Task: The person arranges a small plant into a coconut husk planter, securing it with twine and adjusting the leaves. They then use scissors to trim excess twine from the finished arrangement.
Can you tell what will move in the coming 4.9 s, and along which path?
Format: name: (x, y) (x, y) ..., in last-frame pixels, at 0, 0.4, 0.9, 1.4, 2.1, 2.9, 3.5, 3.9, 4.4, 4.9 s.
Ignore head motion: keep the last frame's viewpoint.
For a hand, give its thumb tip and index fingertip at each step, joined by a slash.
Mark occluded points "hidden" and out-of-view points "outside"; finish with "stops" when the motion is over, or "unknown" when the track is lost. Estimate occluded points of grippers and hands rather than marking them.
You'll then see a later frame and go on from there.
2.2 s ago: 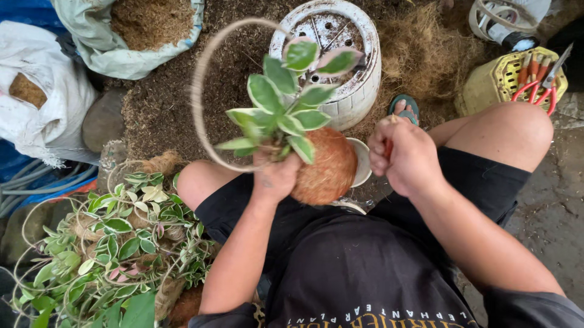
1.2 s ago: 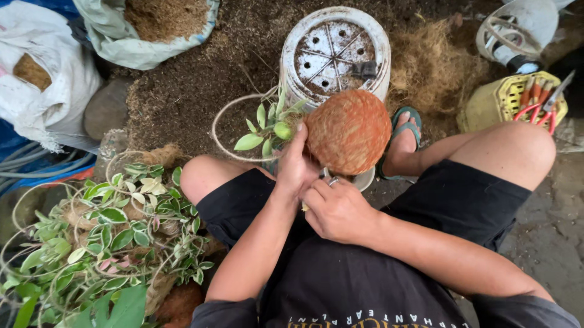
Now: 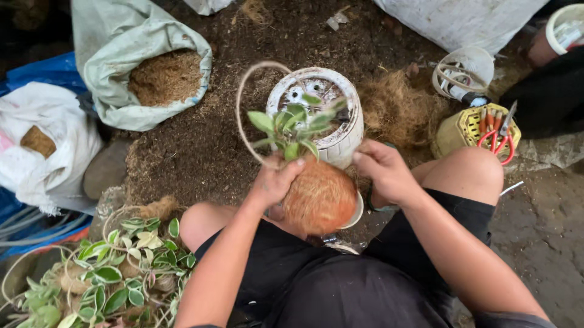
variegated plant in coconut fiber ball with twine hoop: (312, 175) (316, 122) (313, 106) (317, 115) (298, 125) (299, 125) (316, 117) (320, 109) (317, 112) (316, 114)
small bobbin of orange thread: hidden (344, 122) (336, 105) hidden hidden hidden hidden hidden (351, 124) (346, 119)
left hand: (301, 162)/(300, 153) (326, 107)/(306, 105) (301, 118)/(297, 104) (300, 119)/(301, 105) (298, 120)/(299, 110) (294, 118)/(296, 110) (320, 106)/(302, 102) (300, 110)/(302, 108) (298, 105)/(299, 106) (306, 121)/(296, 118)
right hand: (355, 153)/(354, 159) (325, 128)/(336, 118) (324, 109)/(334, 108) (346, 110)/(345, 110) (354, 102)/(352, 104) (360, 120)/(355, 120) (326, 122)/(335, 116) (336, 126)/(342, 118) (336, 131)/(341, 122) (334, 130)/(341, 123)

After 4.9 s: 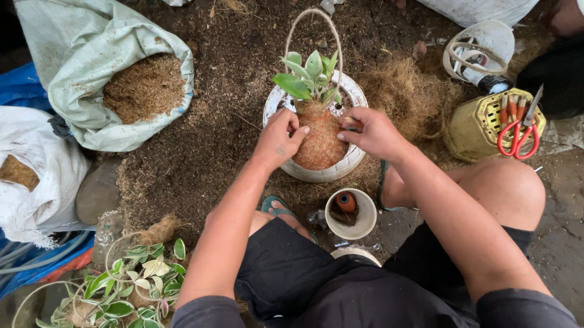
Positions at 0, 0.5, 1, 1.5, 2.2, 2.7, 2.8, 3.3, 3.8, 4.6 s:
variegated plant in coconut fiber ball with twine hoop: (317, 120) (318, 121) (313, 133) (306, 134) (313, 133) (312, 134) (311, 136) (311, 135) (319, 131) (323, 131)
left hand: (306, 130)/(294, 128) (316, 140)/(303, 142) (300, 156)/(292, 135) (309, 170)/(299, 174) (315, 153)/(321, 150) (309, 176)/(310, 173) (308, 177)/(307, 176) (298, 174)/(290, 178) (322, 146)/(325, 141) (343, 143)/(336, 151)
right hand: (338, 137)/(345, 129) (325, 142)/(336, 136) (328, 149)/(342, 135) (327, 151)/(329, 140) (334, 163)/(333, 152) (343, 159)/(336, 147) (343, 161)/(336, 149) (341, 167)/(330, 152) (345, 167)/(341, 159) (347, 132)/(342, 126)

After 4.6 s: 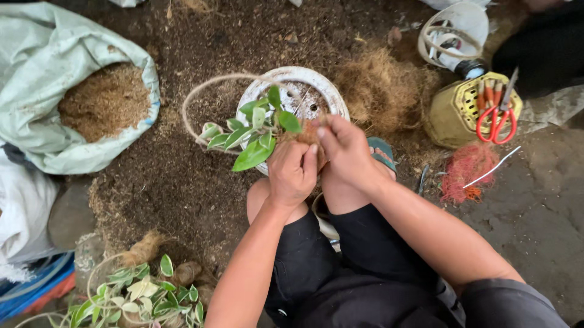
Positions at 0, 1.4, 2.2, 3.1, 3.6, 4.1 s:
variegated plant in coconut fiber ball with twine hoop: (294, 135) (277, 127) (269, 131) (263, 124) (260, 128) (260, 122)
left hand: (315, 146)/(308, 155) (286, 138)/(290, 125) (260, 117)/(266, 112) (244, 104)/(249, 93) (252, 108)/(262, 94) (247, 96)/(265, 105)
right hand: (320, 133)/(314, 126) (304, 142)/(300, 138) (273, 124)/(270, 118) (274, 103)/(273, 101) (262, 109)/(259, 104) (260, 85)/(254, 76)

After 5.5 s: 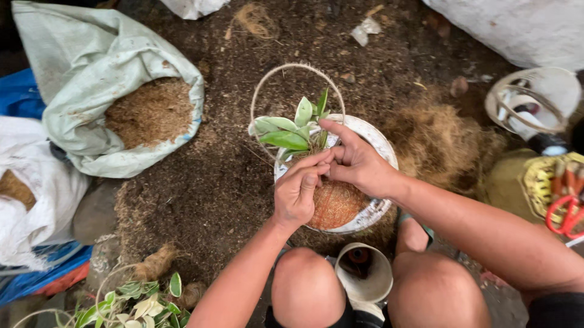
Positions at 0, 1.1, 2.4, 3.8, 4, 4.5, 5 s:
variegated plant in coconut fiber ball with twine hoop: (327, 182) (343, 179) (341, 177) (341, 180) (343, 176) (345, 178) (343, 183)
left hand: (315, 173)/(328, 168) (342, 165)/(346, 158) (338, 146)/(341, 145) (342, 170)/(337, 168) (334, 166)/(332, 166) (330, 172)/(329, 169) (331, 174)/(330, 170)
right hand: (329, 172)/(322, 124) (357, 170)/(349, 145) (347, 169)/(344, 162) (347, 171)/(343, 169) (352, 167)/(349, 163) (367, 171)/(361, 165) (352, 167)/(349, 164)

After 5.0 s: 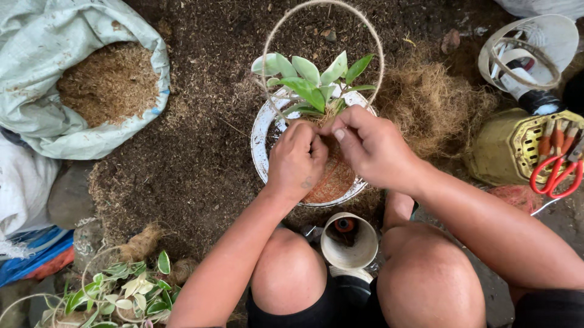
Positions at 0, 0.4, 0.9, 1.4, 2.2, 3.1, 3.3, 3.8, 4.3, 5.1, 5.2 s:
left hand: (316, 140)/(314, 137) (314, 138)/(311, 138) (322, 134)/(321, 136) (320, 132)/(321, 135) (327, 136)/(324, 133) (326, 128)/(326, 130) (323, 124)/(324, 131) (323, 117)/(322, 120) (325, 117)/(321, 118) (328, 114)/(325, 117) (328, 116)/(326, 120)
right hand: (338, 132)/(334, 129) (343, 127)/(342, 130) (340, 132)/(341, 129) (329, 141)/(331, 133) (328, 141)/(331, 136) (347, 137)/(346, 126) (347, 129)/(346, 121) (353, 135)/(355, 128) (354, 129)/(351, 132) (343, 137)/(343, 130) (344, 136)/(344, 126)

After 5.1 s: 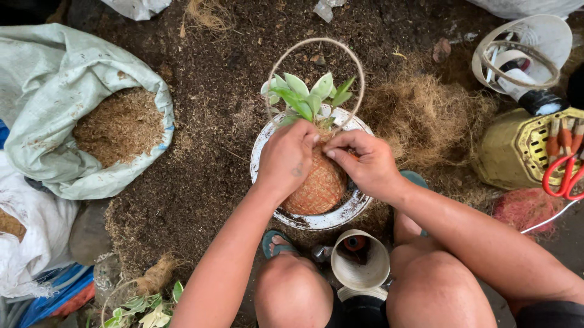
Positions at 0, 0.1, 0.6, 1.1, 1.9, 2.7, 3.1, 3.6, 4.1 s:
left hand: (311, 133)/(310, 136) (313, 135)/(311, 138) (309, 148)/(314, 140) (318, 140)/(316, 144) (311, 149)/(314, 140) (317, 136)/(320, 135) (312, 129)/(313, 130) (317, 132)/(320, 134) (317, 133)/(315, 113)
right hand: (330, 152)/(329, 146) (331, 152)/(329, 142) (333, 144)/(331, 141) (330, 137)/(328, 134) (336, 141)/(333, 138) (340, 137)/(339, 134) (340, 142)/(342, 140) (333, 145)/(333, 144) (333, 150)/(333, 147)

